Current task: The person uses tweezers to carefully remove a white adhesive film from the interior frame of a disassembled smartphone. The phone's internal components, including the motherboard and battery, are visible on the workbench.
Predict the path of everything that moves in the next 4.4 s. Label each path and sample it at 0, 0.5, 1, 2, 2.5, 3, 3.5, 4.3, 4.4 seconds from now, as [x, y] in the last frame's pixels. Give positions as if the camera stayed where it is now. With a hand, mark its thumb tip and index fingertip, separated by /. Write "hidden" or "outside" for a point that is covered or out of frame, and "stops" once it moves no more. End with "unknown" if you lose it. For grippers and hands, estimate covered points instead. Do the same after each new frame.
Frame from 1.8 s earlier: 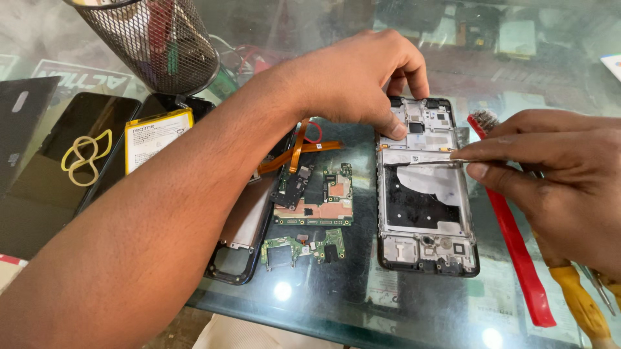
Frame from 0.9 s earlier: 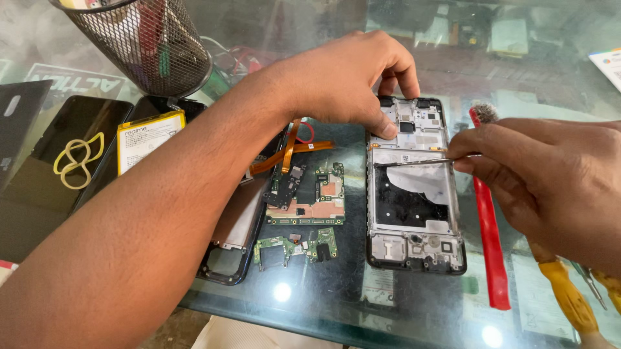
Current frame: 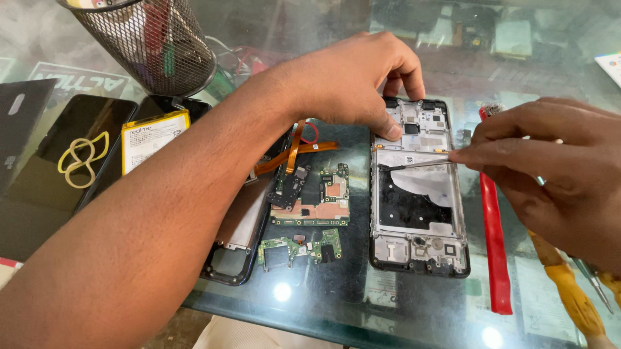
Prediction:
red cleaning brush: [492, 215] [492, 215] [492, 215] [492, 215] [492, 215] [492, 215] [492, 215] [498, 217] [504, 226]
right hand: [490, 172]/[459, 150] [480, 168]/[456, 157] [477, 174]/[453, 158] [475, 166]/[448, 145] [472, 158]/[460, 146] [471, 169]/[460, 153] [469, 166]/[456, 143] [478, 170]/[465, 157] [470, 174]/[456, 154]

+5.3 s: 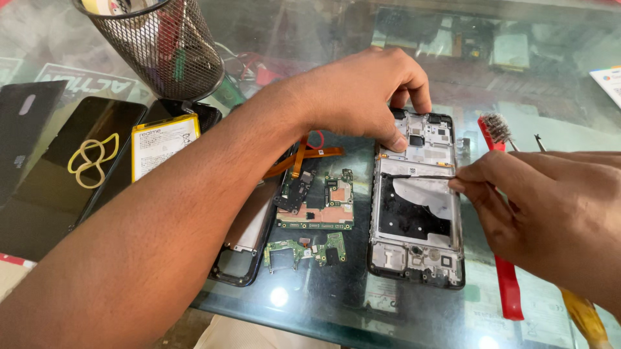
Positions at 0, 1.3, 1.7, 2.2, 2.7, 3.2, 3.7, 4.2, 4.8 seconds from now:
thin metal tweezers: [438, 177] [432, 180] [427, 180] [433, 180] [440, 187] [436, 179] [432, 186] [433, 190] [439, 203]
silver and black phone frame: [416, 197] [412, 202] [409, 204] [412, 204] [422, 204] [427, 204] [425, 204] [427, 207] [429, 207]
red cleaning brush: [501, 242] [501, 242] [501, 242] [501, 242] [501, 242] [501, 242] [501, 242] [501, 242] [510, 232]
right hand: [464, 192]/[467, 179] [456, 189]/[455, 175] [470, 203]/[451, 177] [453, 186]/[451, 159] [468, 195]/[462, 183] [468, 187]/[458, 173] [491, 195]/[452, 180] [475, 196]/[460, 191] [478, 202]/[466, 198]

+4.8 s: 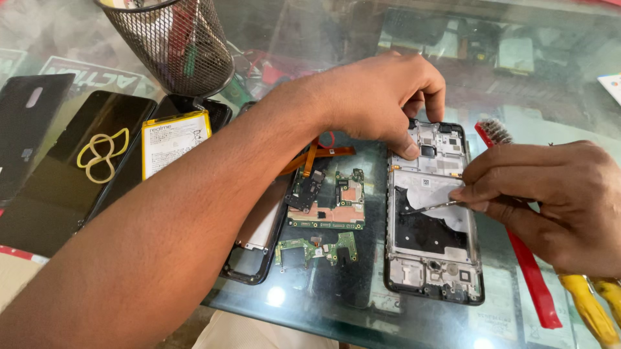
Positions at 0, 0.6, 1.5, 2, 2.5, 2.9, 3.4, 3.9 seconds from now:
thin metal tweezers: [441, 205] [448, 204] [430, 192] [434, 191] [438, 192] [442, 189] [440, 186] [440, 184]
red cleaning brush: [514, 235] [518, 235] [505, 226] stops
right hand: [480, 205]/[469, 200] [486, 199]/[462, 192] [478, 208]/[442, 194] [499, 209]/[450, 188] [494, 203]/[460, 201] [474, 188]/[465, 176] [471, 192]/[465, 178] [468, 191]/[463, 168]

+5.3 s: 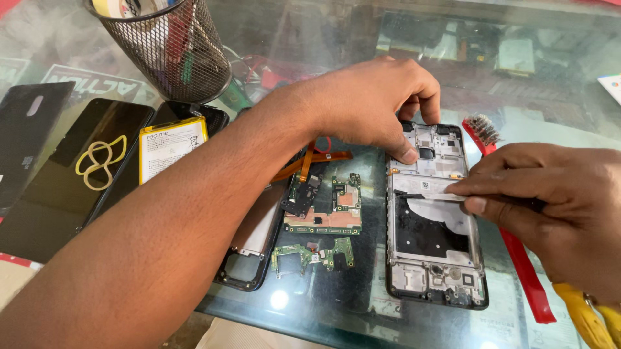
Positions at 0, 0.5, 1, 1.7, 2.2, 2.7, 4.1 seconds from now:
red cleaning brush: [506, 231] [506, 231] [506, 231] [504, 227] [501, 227] [508, 226] [490, 223]
left hand: [405, 166]/[422, 122] [406, 166]/[425, 121] [403, 163]/[423, 119] [406, 167]/[424, 124] [403, 165]/[421, 124] [407, 169]/[424, 125] [384, 193]/[430, 124]
right hand: [473, 198]/[453, 187] [470, 197]/[457, 189] [476, 198]/[446, 181] [485, 207]/[451, 187] [483, 208]/[447, 185] [479, 201]/[453, 191] [464, 213]/[449, 195]

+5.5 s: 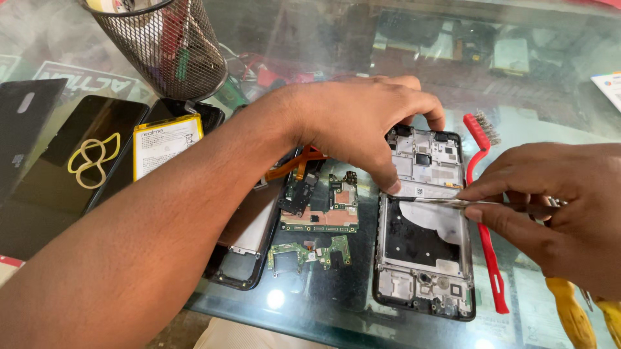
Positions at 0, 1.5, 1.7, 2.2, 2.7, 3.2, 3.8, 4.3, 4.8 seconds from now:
thin metal tweezers: [451, 202] [462, 191] [457, 187] [465, 201] [461, 185] [456, 191] [454, 185] [456, 187] [454, 180]
left hand: [378, 192]/[433, 129] [372, 190]/[416, 125] [372, 191]/[412, 123] [373, 192]/[414, 123] [372, 192]/[413, 123] [373, 194]/[412, 127] [367, 190]/[407, 125] [369, 165]/[411, 123] [373, 150]/[413, 124]
right hand: [467, 207]/[463, 197] [501, 183]/[491, 176] [508, 186]/[495, 177] [520, 216]/[507, 190] [524, 162]/[518, 179] [503, 183]/[492, 181] [504, 193]/[494, 183] [505, 171]/[526, 191] [505, 168]/[493, 164]

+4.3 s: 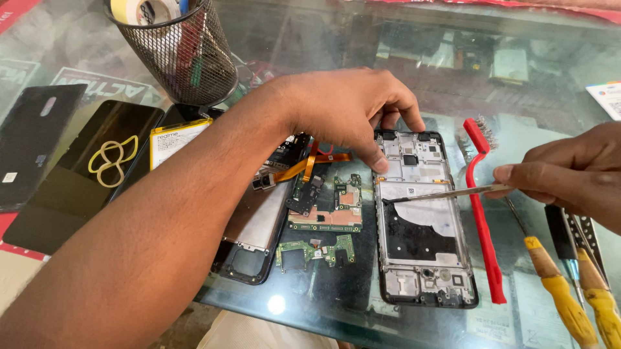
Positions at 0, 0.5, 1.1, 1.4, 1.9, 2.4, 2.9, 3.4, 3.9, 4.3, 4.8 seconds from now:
left hand: [373, 171]/[414, 130] [377, 155]/[416, 131] [372, 155]/[434, 136] [378, 169]/[434, 132] stops
right hand: [507, 177]/[528, 197] [507, 175]/[495, 171] [507, 192]/[486, 181] [534, 181]/[482, 163] [494, 182]/[481, 167] [491, 207]/[477, 181] [503, 213]/[464, 184] [487, 196]/[478, 170] [497, 199]/[493, 195] [507, 206]/[487, 177] [487, 204]/[486, 191]

